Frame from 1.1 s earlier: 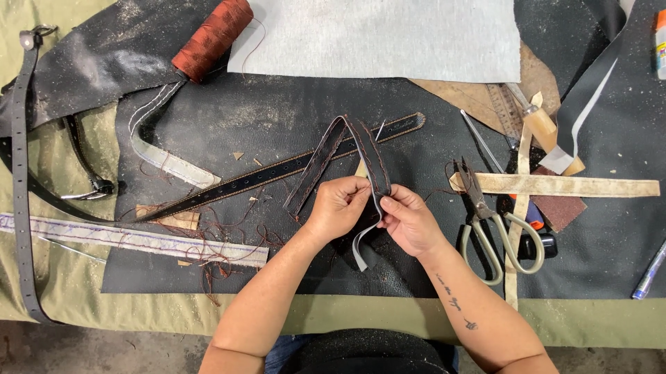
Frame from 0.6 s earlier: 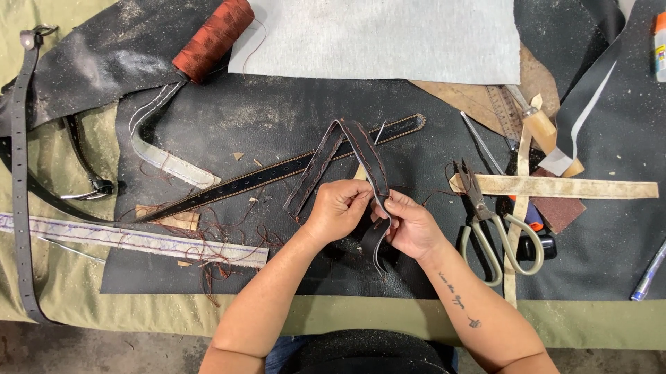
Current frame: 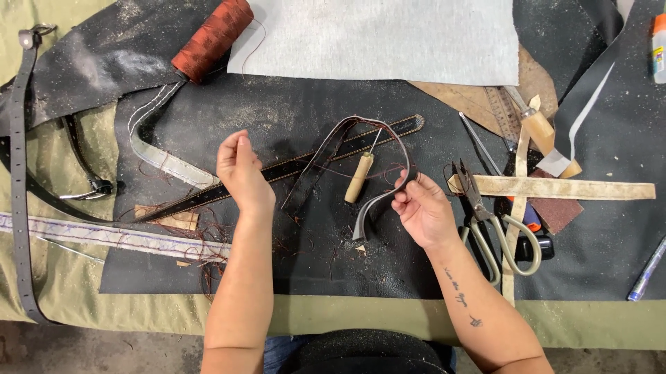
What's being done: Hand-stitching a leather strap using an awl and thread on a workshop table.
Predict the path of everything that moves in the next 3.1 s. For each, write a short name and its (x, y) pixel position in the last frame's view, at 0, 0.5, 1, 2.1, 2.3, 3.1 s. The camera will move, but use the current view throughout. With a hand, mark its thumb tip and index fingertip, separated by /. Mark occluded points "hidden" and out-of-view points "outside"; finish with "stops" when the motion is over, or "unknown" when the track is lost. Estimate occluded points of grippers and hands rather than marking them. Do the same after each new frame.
dark stitched leather strap: (375, 124) (365, 131) (319, 132) (324, 131) (324, 131) (336, 136)
wooden-handled stitching awl: (361, 170) (361, 170) (361, 170) (379, 184) (420, 199) (369, 195)
left hand: (253, 143)/(256, 136) (374, 197)/(367, 194) (305, 155)/(307, 160) (314, 157)/(319, 154) (313, 156)/(317, 149) (322, 158)/(325, 148)
right hand: (409, 184)/(403, 174) (383, 198)/(379, 191) (387, 194)/(386, 182) (381, 207)/(382, 177) (406, 217)/(414, 184) (367, 205)/(367, 183)

